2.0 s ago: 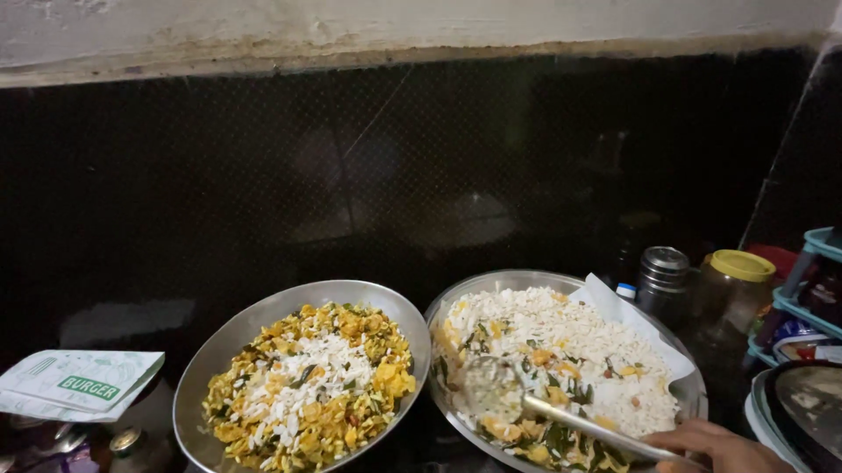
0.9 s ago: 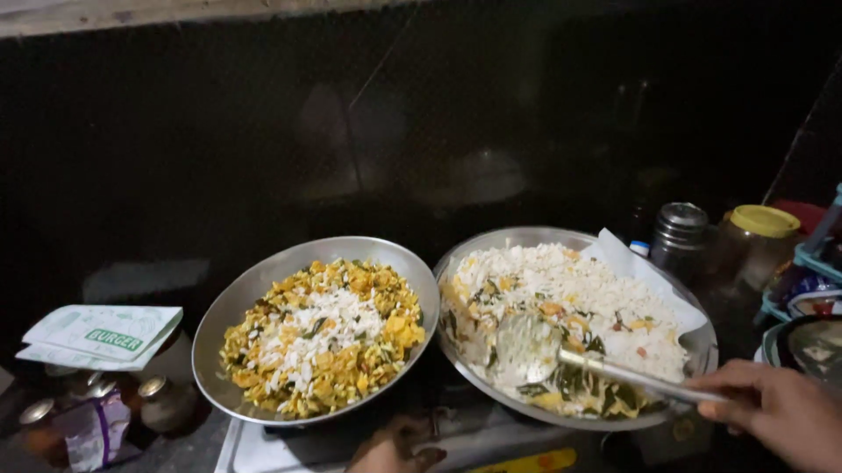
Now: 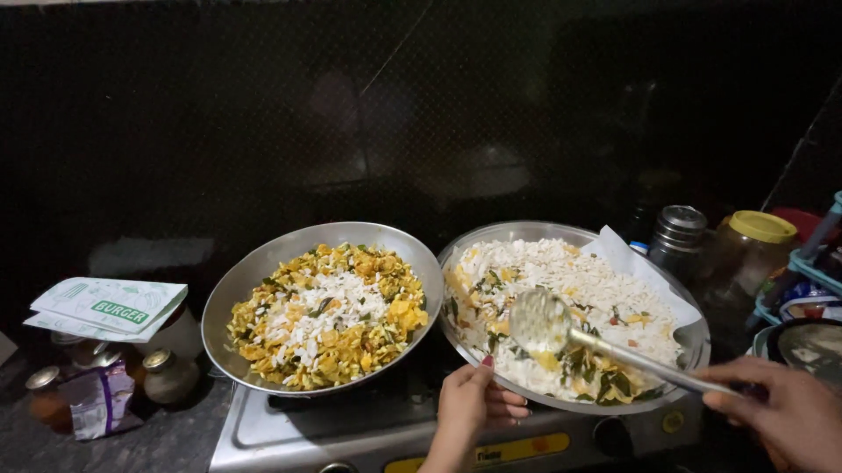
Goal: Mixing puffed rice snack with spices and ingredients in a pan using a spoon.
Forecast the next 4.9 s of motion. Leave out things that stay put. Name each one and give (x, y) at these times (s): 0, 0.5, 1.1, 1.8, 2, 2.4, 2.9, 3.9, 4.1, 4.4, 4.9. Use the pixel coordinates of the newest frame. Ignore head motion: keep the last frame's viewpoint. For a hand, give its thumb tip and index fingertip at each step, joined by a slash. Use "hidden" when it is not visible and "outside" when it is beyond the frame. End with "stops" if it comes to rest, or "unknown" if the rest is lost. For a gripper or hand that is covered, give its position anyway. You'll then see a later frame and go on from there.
long-handled steel slotted spoon: (612, 351) (586, 336) (611, 379) (635, 320) (647, 326) (640, 329) (590, 350) (559, 349) (551, 338) (557, 299) (506, 293)
left hand: (484, 359)/(497, 380) (483, 357)/(493, 379) (480, 355)/(493, 385) (481, 356)/(494, 382) (482, 356)/(493, 382) (487, 364)/(495, 388) (485, 367)/(494, 383) (483, 368)/(491, 370) (477, 368)/(487, 372) (480, 370)/(488, 366) (484, 368)/(487, 375)
right hand: (700, 401)/(700, 386) (670, 379)/(669, 370) (696, 387)/(692, 370) (701, 364)/(698, 353) (702, 372)/(701, 359) (688, 368)/(691, 355) (652, 381)/(650, 367) (632, 351)/(609, 348) (639, 349)/(624, 342) (657, 325)/(633, 321) (570, 305)/(556, 310)

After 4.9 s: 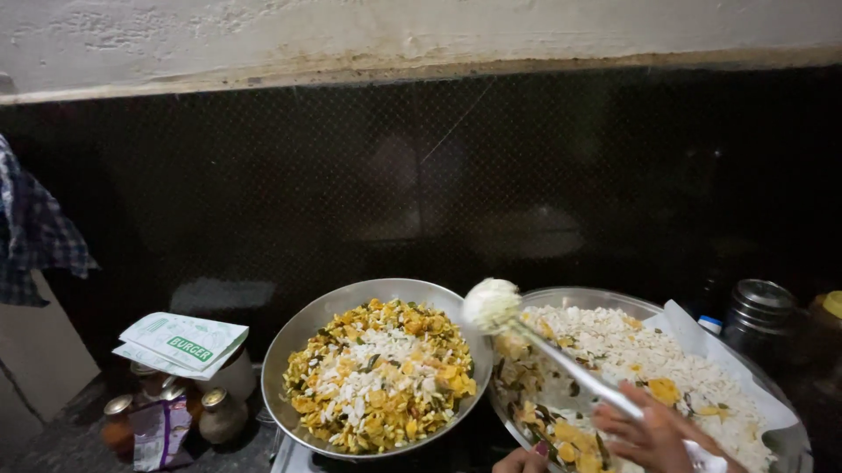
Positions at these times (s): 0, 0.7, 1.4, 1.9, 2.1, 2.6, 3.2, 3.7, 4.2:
long-handled steel slotted spoon: (568, 365) (625, 417) (626, 386) (553, 378) (626, 379) (694, 430) (654, 453) (664, 418) (545, 350)
left hand: (540, 443)/(542, 452) (537, 446)/(543, 452) (535, 438)/(527, 444) (546, 446)/(494, 407) (540, 438)/(497, 406) (550, 439)/(499, 395) stops
right hand: (642, 390)/(625, 391) (698, 433)/(678, 435) (688, 467)/(688, 419) (627, 420)/(607, 399) (709, 415)/(689, 404) (813, 469)/(794, 461) outside (796, 459)/(763, 455) (619, 387)/(591, 362)

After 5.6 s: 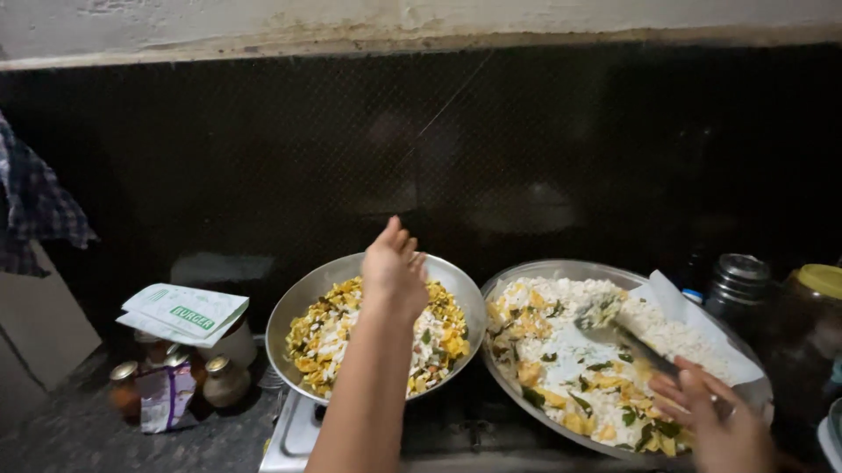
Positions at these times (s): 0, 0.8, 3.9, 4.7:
long-handled steel slotted spoon: (645, 351) (597, 382) (588, 307) (710, 382)
left hand: (394, 221)/(401, 235) (335, 263)/(356, 272) (334, 272)/(351, 286) (333, 275)/(363, 282)
right hand: (689, 369)/(675, 369) (702, 409)/(668, 405) (667, 340)/(652, 334) (792, 401)/(775, 410)

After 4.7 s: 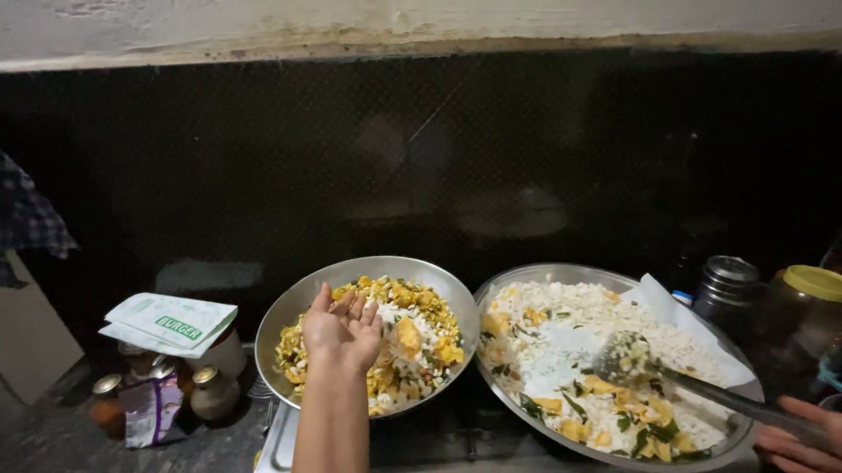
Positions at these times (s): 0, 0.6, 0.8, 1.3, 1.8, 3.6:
long-handled steel slotted spoon: (704, 389) (602, 398) (595, 397) (564, 331) (640, 343) (622, 333)
left hand: (321, 288)/(354, 294) (324, 293)/(354, 302) (324, 297)/(355, 303) (316, 300)/(347, 306) (306, 303)/(343, 308) (307, 308)/(340, 310)
right hand: (785, 408)/(768, 417) (697, 397)/(661, 406) (704, 415)/(666, 411) (678, 358)/(647, 359) (701, 361)/(692, 361) (720, 364)/(686, 358)

